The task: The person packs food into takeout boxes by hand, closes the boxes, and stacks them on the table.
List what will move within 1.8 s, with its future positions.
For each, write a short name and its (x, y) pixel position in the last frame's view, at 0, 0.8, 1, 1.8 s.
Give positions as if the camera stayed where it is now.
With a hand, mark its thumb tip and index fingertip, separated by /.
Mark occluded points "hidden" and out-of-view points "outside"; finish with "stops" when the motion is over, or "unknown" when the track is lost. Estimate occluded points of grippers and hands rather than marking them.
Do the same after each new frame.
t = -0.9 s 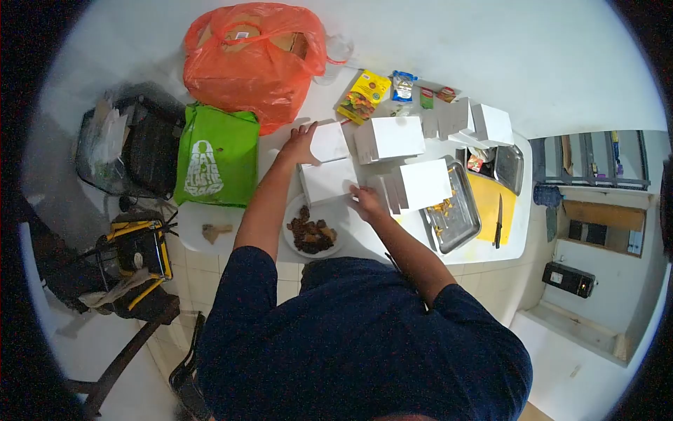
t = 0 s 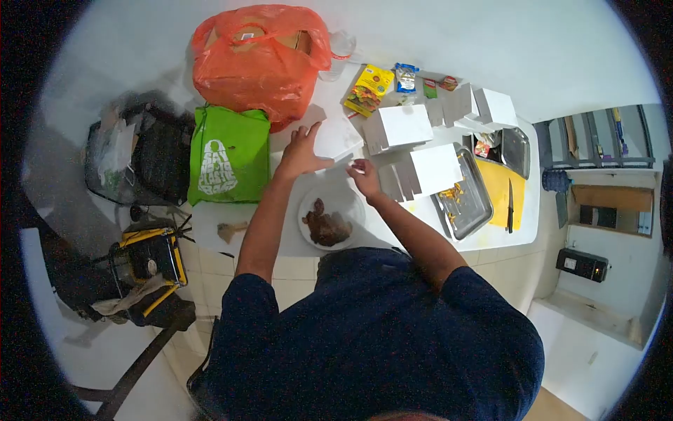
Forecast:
white takeout box: (335, 140) (388, 229) (403, 235) (422, 235)
left hand: (328, 163)/(318, 122) (384, 254)/(381, 216) (405, 258)/(399, 225) (417, 254)/(417, 230)
right hand: (346, 168)/(354, 160) (389, 246)/(386, 246) (404, 251)/(401, 248) (433, 239)/(444, 221)

